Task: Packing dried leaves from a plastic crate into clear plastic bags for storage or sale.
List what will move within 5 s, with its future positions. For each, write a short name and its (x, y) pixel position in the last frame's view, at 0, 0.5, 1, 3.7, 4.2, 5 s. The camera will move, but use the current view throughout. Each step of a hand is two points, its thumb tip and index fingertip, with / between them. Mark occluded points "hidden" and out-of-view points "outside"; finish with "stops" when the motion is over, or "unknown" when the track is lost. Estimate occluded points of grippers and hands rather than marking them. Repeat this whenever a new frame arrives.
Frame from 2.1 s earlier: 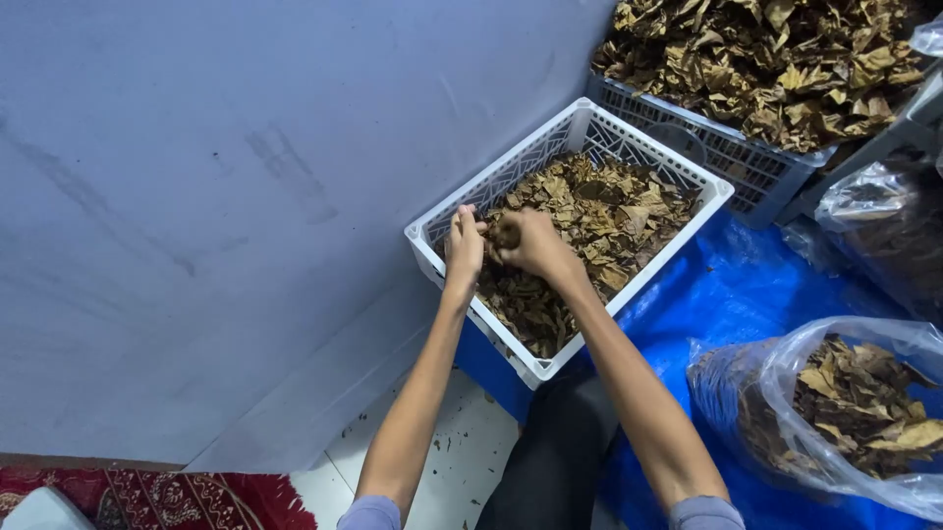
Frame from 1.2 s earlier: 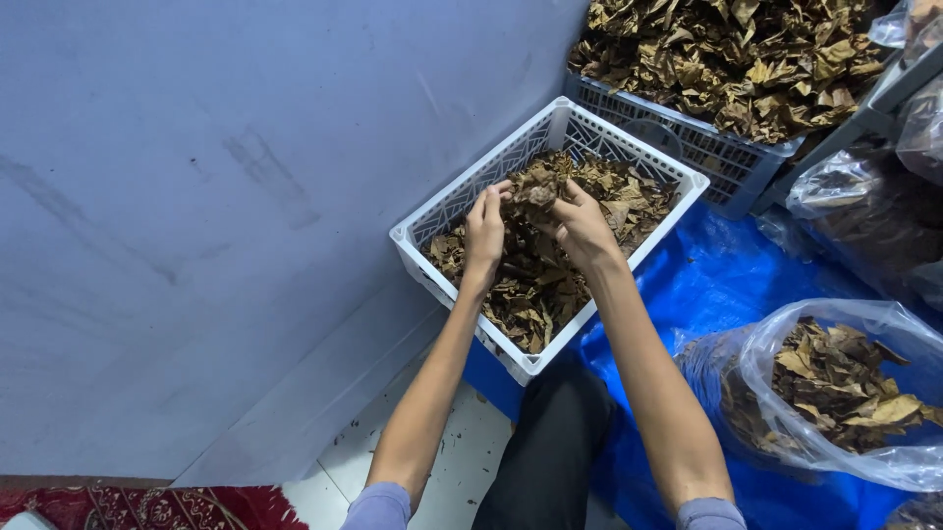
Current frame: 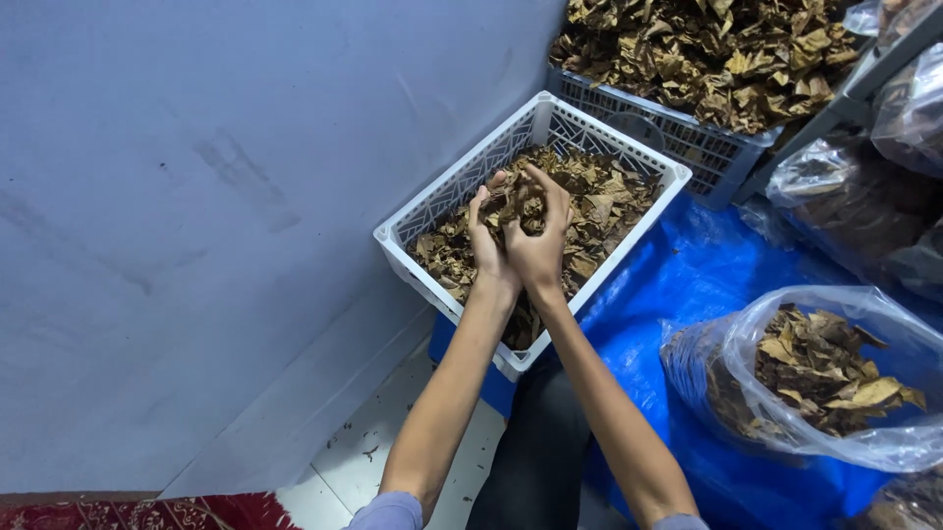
open clear plastic bag of dried leaves: (800, 375) (800, 375) (800, 375) (841, 386) stops
handful of dried brown leaves: (514, 206) (526, 212) (547, 232) hidden hidden hidden
left hand: (481, 197)/(497, 183) (469, 202)/(508, 187) (526, 203)/(535, 209) (805, 277)/(798, 283) (795, 271)/(791, 275) (806, 279)/(809, 283)
right hand: (507, 221)/(524, 166) (526, 228)/(561, 164) (580, 212)/(559, 187) (808, 383)/(807, 370) (842, 424)/(799, 398) (799, 409)/(792, 404)

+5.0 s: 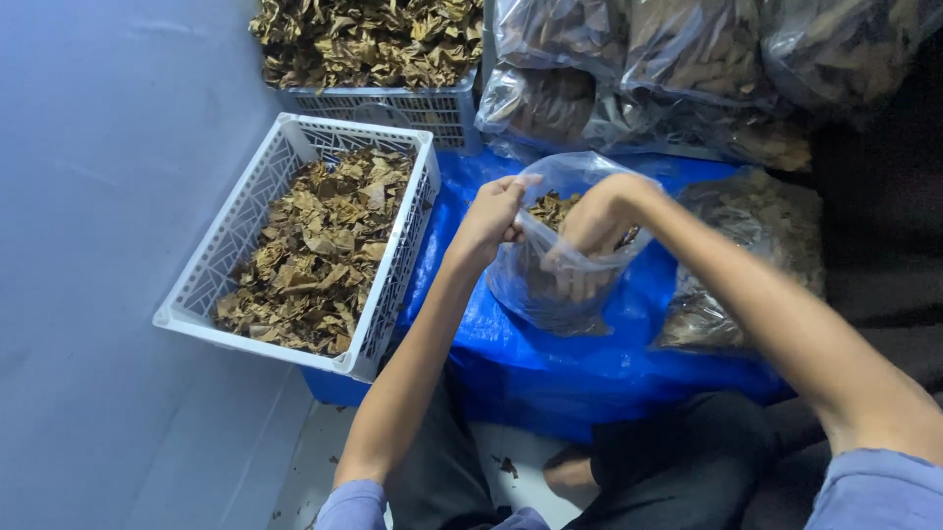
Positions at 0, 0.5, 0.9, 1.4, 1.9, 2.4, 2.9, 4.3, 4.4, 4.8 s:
open clear plastic bag of dried leaves: (569, 247) (577, 251) (569, 248) (570, 252) (574, 259) (568, 257) (577, 265) stops
left hand: (519, 182)/(533, 183) (518, 181)/(529, 179) (516, 181)/(530, 179) (520, 182)/(527, 184) (499, 197)/(502, 205) (445, 214)/(460, 218) (238, 267)/(228, 256) (251, 239)/(260, 241) (259, 235)/(273, 237) (263, 213)/(269, 211)
right hand: (543, 286)/(562, 282) (568, 297)/(580, 282) (556, 272)/(559, 271) (562, 260)/(570, 281) (574, 193)/(574, 204) (559, 200)/(557, 197) (327, 249)/(317, 212) (323, 218)/(335, 208) (314, 221)/(325, 207) (282, 218)/(282, 205)

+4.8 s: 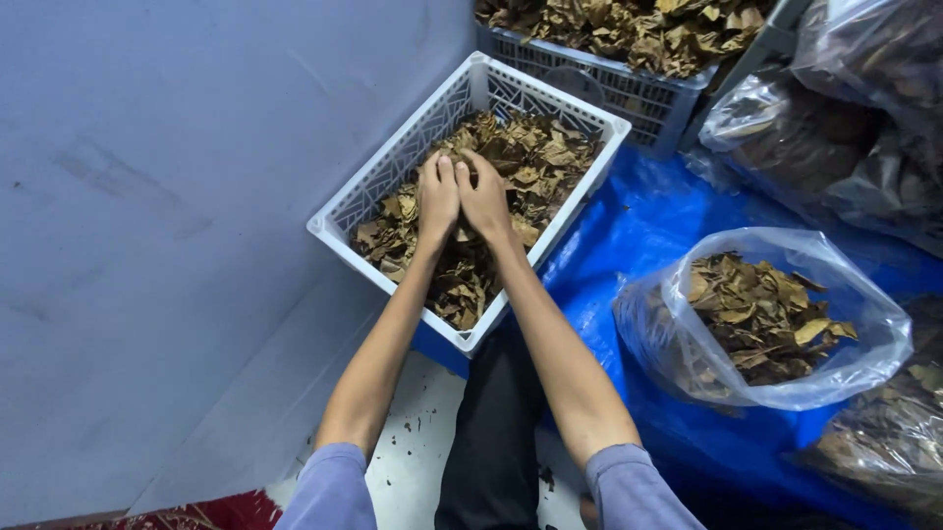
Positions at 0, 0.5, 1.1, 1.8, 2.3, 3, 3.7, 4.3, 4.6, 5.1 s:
handful of dried brown leaves: (460, 169) (473, 183) (470, 173) (484, 172) (498, 170) (464, 157) (748, 244) (778, 312) (735, 320) hidden
left hand: (447, 156)/(446, 153) (461, 166)/(446, 169) (461, 152)/(466, 151) (454, 150)/(465, 138) (458, 140)/(473, 125) (433, 142)/(467, 129) (755, 203)/(769, 220) (769, 325)/(763, 277) (710, 343)/(729, 290) (748, 338)/(739, 297)
right hand: (459, 165)/(459, 151) (470, 178)/(496, 157) (470, 157)/(479, 142) (499, 154)/(518, 143) (537, 144)/(524, 143) (483, 127)/(476, 127) (751, 235)/(730, 239) (796, 330)/(794, 310) (748, 364)/(771, 350) (890, 331)/(913, 304)

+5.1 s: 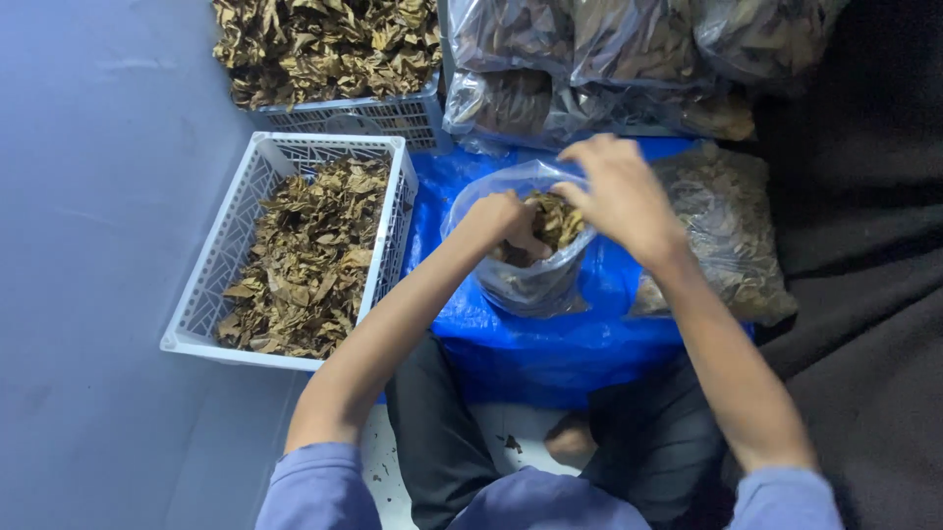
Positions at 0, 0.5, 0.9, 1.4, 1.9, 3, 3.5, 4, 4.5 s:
left hand: (536, 241)/(519, 214) (535, 272)/(557, 249) (539, 264)/(547, 250) (548, 262)/(559, 230) (553, 258)/(573, 226) (447, 208)/(434, 205) (427, 214)/(424, 211) (205, 314)/(206, 297) (286, 340)/(293, 325)
right hand: (563, 190)/(568, 164) (571, 200)/(557, 200) (558, 205)/(586, 182) (579, 235)/(580, 220) (585, 232)/(596, 216) (590, 240)/(621, 211) (605, 236)/(643, 205) (331, 310)/(331, 279) (358, 343)/(349, 330)

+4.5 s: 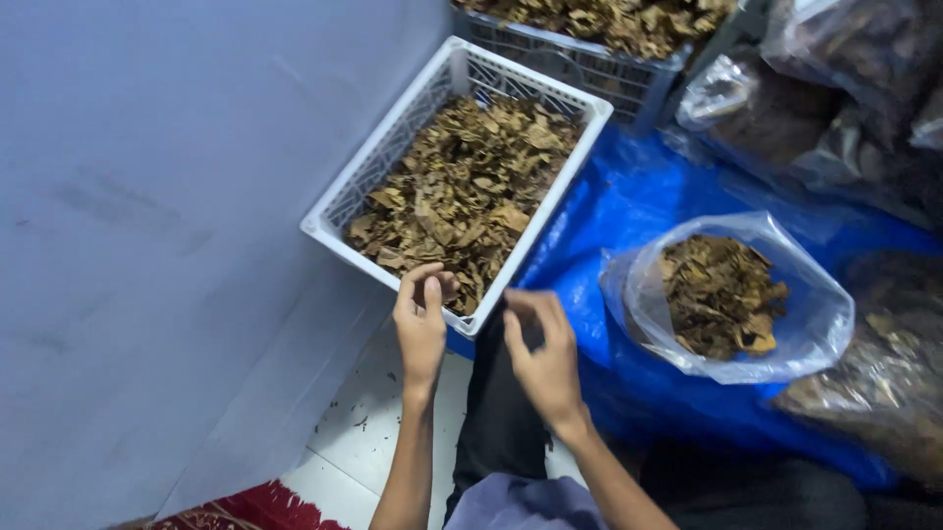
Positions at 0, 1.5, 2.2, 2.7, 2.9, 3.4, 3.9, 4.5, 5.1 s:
open clear plastic bag of dried leaves: (725, 299) (749, 286) (746, 292) (732, 283) (713, 280) (721, 258) (713, 274) (715, 277) (704, 288)
left hand: (434, 281)/(445, 269) (663, 336)/(662, 245) (674, 342)/(659, 231) (651, 316)/(645, 234) (644, 296)/(638, 230) (650, 245)/(661, 218) (640, 255)/(652, 225) (623, 250)/(635, 227) (667, 200)/(656, 200)
right hand: (505, 320)/(502, 304) (662, 347)/(757, 306) (712, 354)/(821, 285) (669, 340)/(710, 298) (672, 341)/(746, 298) (775, 309)/(795, 290) (761, 314)/(748, 295) (748, 351)/(754, 353) (637, 373)/(619, 364)

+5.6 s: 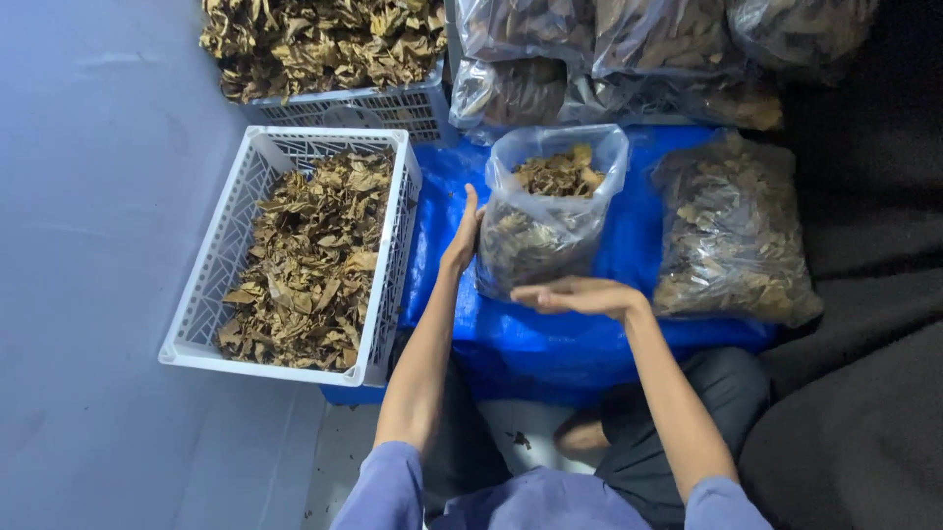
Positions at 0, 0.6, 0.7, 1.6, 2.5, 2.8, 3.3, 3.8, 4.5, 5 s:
handful of dried brown leaves: hidden hidden hidden hidden hidden hidden (292, 245) (258, 214) (241, 204) (247, 223)
left hand: (469, 181)/(500, 197) (456, 222)/(492, 222) (453, 228)/(487, 223) (232, 312)/(218, 302) (256, 289)/(248, 288) (250, 283)/(242, 282) (257, 255)/(265, 253) (220, 254)/(210, 250) (157, 226)/(193, 188) (193, 221)/(233, 188)
right hand: (531, 292)/(517, 287) (604, 277)/(598, 279) (610, 280)/(603, 282) (358, 274)/(354, 255) (311, 274)/(302, 236) (291, 191)/(322, 171) (292, 251)/(291, 224) (263, 208)/(264, 183) (241, 191)/(241, 174) (246, 207)/(233, 191)

